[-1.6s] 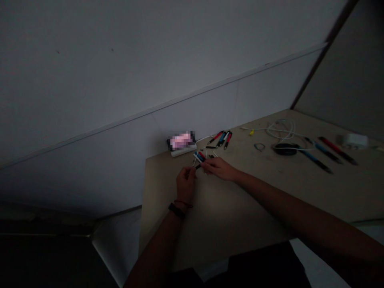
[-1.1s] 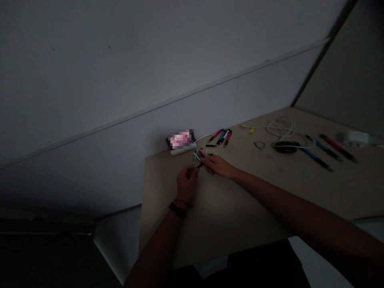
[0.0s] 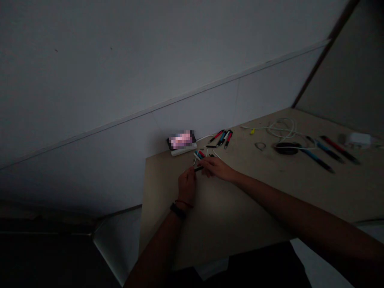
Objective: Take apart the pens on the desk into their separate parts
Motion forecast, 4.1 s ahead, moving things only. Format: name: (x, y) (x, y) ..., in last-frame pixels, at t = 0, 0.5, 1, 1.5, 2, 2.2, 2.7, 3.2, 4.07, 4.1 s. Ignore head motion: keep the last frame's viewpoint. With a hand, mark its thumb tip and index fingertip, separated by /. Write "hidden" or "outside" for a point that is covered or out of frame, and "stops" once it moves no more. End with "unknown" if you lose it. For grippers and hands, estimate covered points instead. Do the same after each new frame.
black pen barrel: (198, 169) (197, 170) (197, 169) (199, 167) (209, 150) (211, 148) (211, 148) (212, 148) (219, 148) (219, 149)
left hand: (192, 167)/(195, 179) (193, 166)/(197, 179) (192, 166)/(197, 179) (193, 167)/(196, 182) (196, 168)/(199, 174) (198, 169)/(201, 175) stops
right hand: (198, 163)/(199, 170) (198, 167)/(200, 168) (198, 170)/(197, 170) (199, 172)/(195, 169) (209, 152)/(207, 151) (212, 149)/(209, 148) (213, 149)/(212, 149) (209, 152)/(215, 149) (216, 153)/(217, 151) (216, 152)/(217, 151)

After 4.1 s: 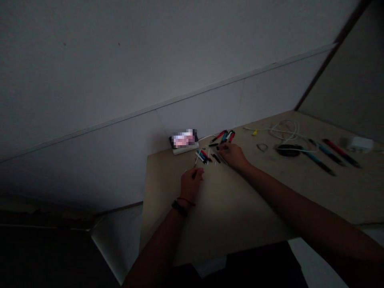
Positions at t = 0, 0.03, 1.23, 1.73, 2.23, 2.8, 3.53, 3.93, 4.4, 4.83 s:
black pen barrel: (221, 148) (221, 149) (227, 141) (224, 146) (219, 156) (219, 158) hidden hidden hidden (218, 158)
white pen refill: (197, 158) (197, 158) (197, 158) (197, 158) (197, 158) (197, 158) (203, 160) (206, 159) (217, 150) (223, 155)
left hand: (202, 170)/(204, 175) (202, 169)/(204, 175) (212, 180)/(213, 182) (210, 180)/(212, 182) (202, 176)/(203, 177) (206, 178)/(201, 170) (203, 176)/(202, 169) (204, 176)/(207, 166) (205, 178)/(207, 173) (206, 178)/(208, 169)
right hand: (218, 153)/(218, 151) (218, 153)/(219, 152) (225, 142)/(226, 137) (221, 148)/(220, 144) (218, 155)/(215, 151) (217, 153)/(216, 152) (209, 160)/(206, 156) (205, 167)/(200, 162) (214, 153)/(215, 158) (223, 149)/(221, 149)

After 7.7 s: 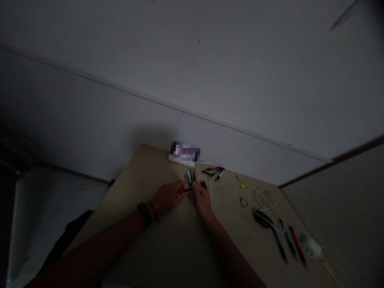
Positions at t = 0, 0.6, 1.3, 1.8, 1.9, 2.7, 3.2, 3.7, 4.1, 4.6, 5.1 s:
black pen barrel: (188, 190) (185, 190) (182, 191) (182, 188) (182, 188) (182, 189) (178, 181) (180, 183) (180, 182) (187, 191) (192, 187)
left hand: (186, 195)/(184, 191) (181, 192)/(179, 193) (181, 195)/(175, 193) (180, 191)/(177, 191) (180, 193)/(177, 188) (178, 190)/(174, 195) (177, 187)/(175, 185) (177, 188)/(176, 188) (177, 186)/(176, 186) (184, 197)/(182, 194) (181, 192)/(180, 191)

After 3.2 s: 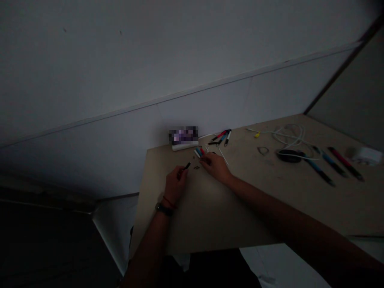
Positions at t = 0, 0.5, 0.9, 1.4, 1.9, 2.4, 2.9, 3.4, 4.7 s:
red pen: (183, 170) (185, 171) (183, 171) (190, 175) (193, 171) (194, 171) (192, 173) stops
black pen barrel: (187, 166) (190, 167) (189, 166) (198, 170) (201, 164) (201, 164) (201, 165) (200, 166) (198, 167)
left hand: (187, 171)/(187, 170) (188, 172)/(189, 172) (187, 171)/(188, 171) (197, 176)/(195, 175) (193, 173)/(194, 173) (190, 173)/(195, 178) (194, 174)/(191, 175) (191, 172)/(192, 179) (196, 175)/(192, 175)
right hand: (200, 162)/(199, 161) (203, 165)/(199, 165) (201, 163)/(201, 164) (191, 172)/(201, 180) (194, 163)/(202, 174) stops

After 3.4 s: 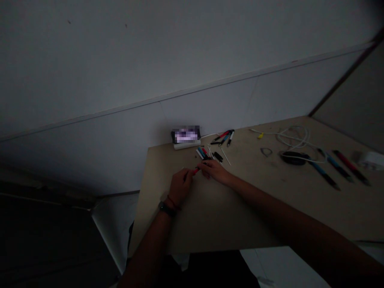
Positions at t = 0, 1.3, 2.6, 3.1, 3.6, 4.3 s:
right hand: (197, 165)/(203, 174) (196, 165)/(203, 174) (195, 169)/(198, 170) (195, 169)/(197, 170) (197, 167)/(197, 167) (198, 164)/(199, 163)

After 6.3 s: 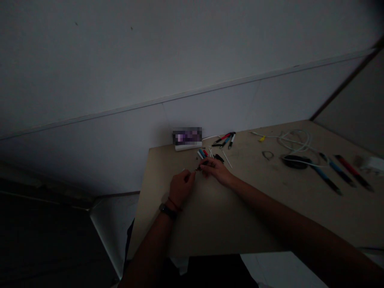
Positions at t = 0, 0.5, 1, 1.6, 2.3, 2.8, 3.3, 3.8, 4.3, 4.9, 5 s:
black pen barrel: (203, 164) (203, 164) (203, 165) (209, 158) (210, 160) (211, 159) (211, 159) hidden hidden hidden hidden
white pen refill: (195, 171) (195, 171) (195, 171) (195, 171) (195, 170) (195, 171) (195, 172) (198, 167) (199, 165) (197, 166) (195, 168)
right hand: (199, 167)/(200, 167) (199, 168)/(199, 168) (199, 168)/(199, 169) (207, 160)/(208, 160) (204, 162)/(202, 160) (196, 176)/(191, 171) (197, 174)/(193, 172) (203, 161)/(203, 161) (207, 156)/(207, 156) (202, 165)/(199, 163) (199, 169)/(196, 167)

